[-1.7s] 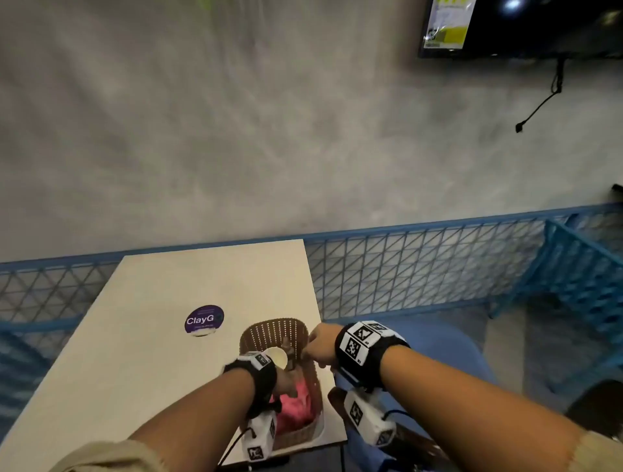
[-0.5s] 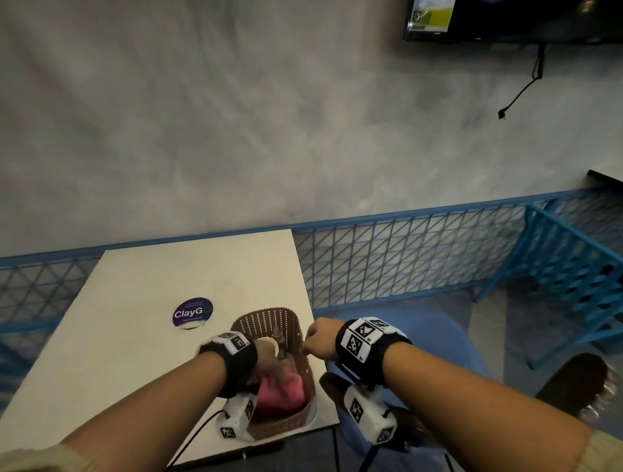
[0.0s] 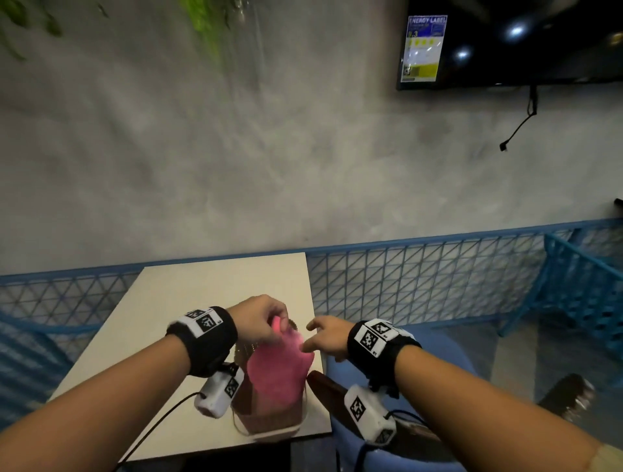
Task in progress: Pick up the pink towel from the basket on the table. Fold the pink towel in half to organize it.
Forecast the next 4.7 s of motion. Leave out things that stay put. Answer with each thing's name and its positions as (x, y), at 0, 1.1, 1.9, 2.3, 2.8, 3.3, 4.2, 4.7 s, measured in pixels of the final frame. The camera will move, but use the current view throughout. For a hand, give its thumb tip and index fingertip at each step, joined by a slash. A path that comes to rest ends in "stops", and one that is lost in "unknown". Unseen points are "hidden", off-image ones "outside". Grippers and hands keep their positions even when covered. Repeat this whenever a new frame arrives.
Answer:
pink towel: (279, 368) (433, 350) (403, 347) (407, 352) (410, 348) (397, 364) (416, 362) (366, 359)
left hand: (278, 344)/(281, 338) (433, 360)/(424, 354) (385, 343)/(389, 327) (389, 355)/(400, 322) (391, 350)/(413, 325) (381, 340)/(374, 326) (373, 370)/(373, 358) (314, 397)/(324, 374)
right hand: (301, 348)/(307, 331) (445, 347)/(440, 304) (416, 335)/(400, 336) (422, 351)/(405, 321) (394, 317)/(389, 310) (391, 349)/(387, 337) (408, 358)/(403, 359) (391, 379)/(364, 362)

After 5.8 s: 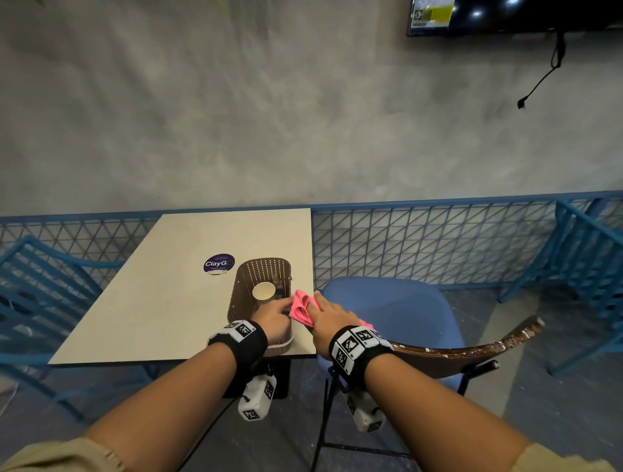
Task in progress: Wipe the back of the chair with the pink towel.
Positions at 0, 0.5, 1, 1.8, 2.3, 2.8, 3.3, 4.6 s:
pink towel: (306, 308) (316, 316) (320, 319) (331, 324) (338, 328) (353, 333) (362, 338) (351, 335)
left hand: (288, 319)/(306, 305) (297, 293)/(299, 309) (309, 295)/(305, 308) (309, 300)/(303, 299) (320, 308)/(302, 302) (319, 307)/(301, 304) (318, 307)/(315, 306) (319, 304)/(318, 307)
right hand: (319, 336)/(308, 297) (320, 338)/(303, 299) (326, 341)/(309, 304) (337, 345)/(317, 307) (341, 343)/(325, 307) (355, 349)/(337, 312) (356, 358)/(334, 318) (341, 360)/(315, 314)

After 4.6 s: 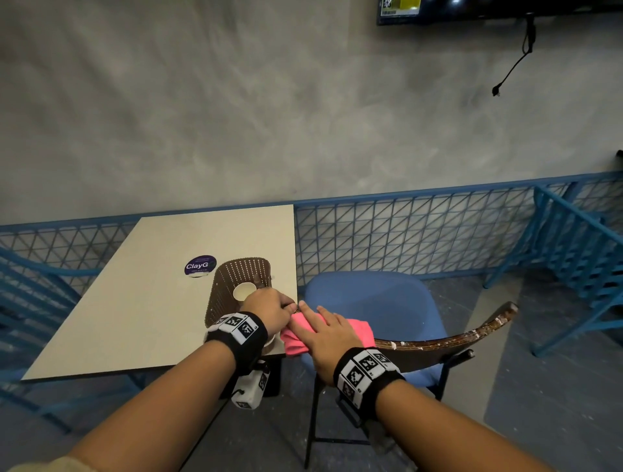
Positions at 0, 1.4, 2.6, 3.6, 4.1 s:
pink towel: (327, 334) (343, 342) (345, 342) (366, 347) (384, 352)
left hand: (295, 304)/(295, 307) (305, 308)/(293, 312) (306, 306)/(294, 309) (304, 310)/(293, 309) (325, 324)/(312, 319)
right hand: (318, 359)/(290, 315) (322, 359)/(303, 323) (324, 356)/(308, 317) (341, 359)/(327, 321) (355, 363)/(346, 324)

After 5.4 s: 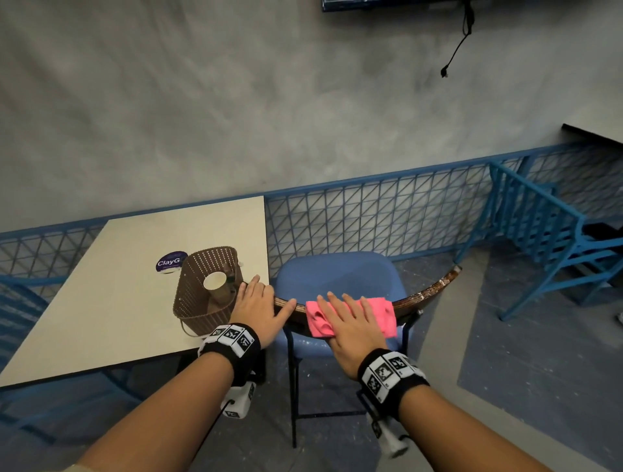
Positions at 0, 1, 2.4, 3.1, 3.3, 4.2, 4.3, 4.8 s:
pink towel: (351, 317) (371, 311) (404, 299) (396, 302) (410, 299) (420, 295) (412, 298) (433, 272)
left hand: (292, 301)/(270, 296) (321, 304)/(302, 311) (323, 303)/(303, 311) (357, 311)/(326, 317) stops
right hand: (327, 336)/(320, 300) (346, 325)/(336, 295) (375, 308)/(369, 296) (367, 311)/(364, 304) (396, 319)/(380, 298) (392, 300)/(389, 291) (388, 310)/(380, 286) (416, 277)/(414, 264)

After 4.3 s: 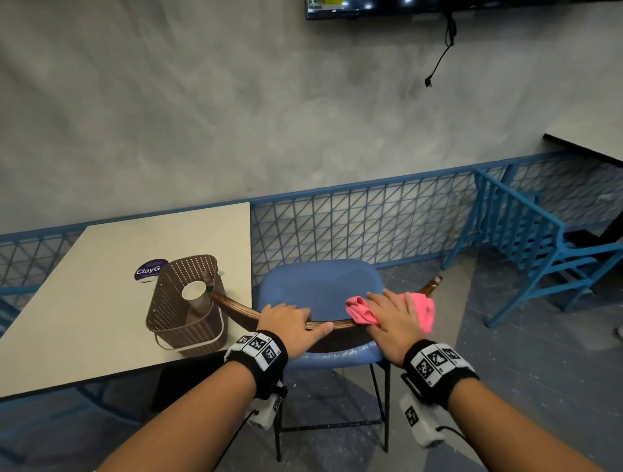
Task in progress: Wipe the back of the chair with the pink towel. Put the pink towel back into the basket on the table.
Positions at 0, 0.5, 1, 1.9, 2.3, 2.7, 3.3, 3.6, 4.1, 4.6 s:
pink towel: (391, 309) (414, 283) (427, 263) (356, 313) (412, 289) (418, 284) (311, 320) (265, 311) (216, 288) (160, 292)
left hand: (332, 324)/(301, 330) (333, 321)/(301, 331) (333, 321)/(304, 329) (322, 322)/(316, 300) (304, 324)/(300, 319) (304, 324)/(299, 316) (273, 317)/(275, 303) (222, 306)/(228, 291) (182, 306)/(180, 278) (144, 291)/(143, 288)
right hand: (366, 323)/(360, 298) (397, 287)/(396, 274) (420, 264)/(422, 270) (324, 332)/(321, 307) (386, 300)/(367, 291) (400, 285)/(401, 275) (276, 333)/(282, 304) (231, 329)/(239, 294) (188, 298)/(188, 286) (172, 297)/(169, 286)

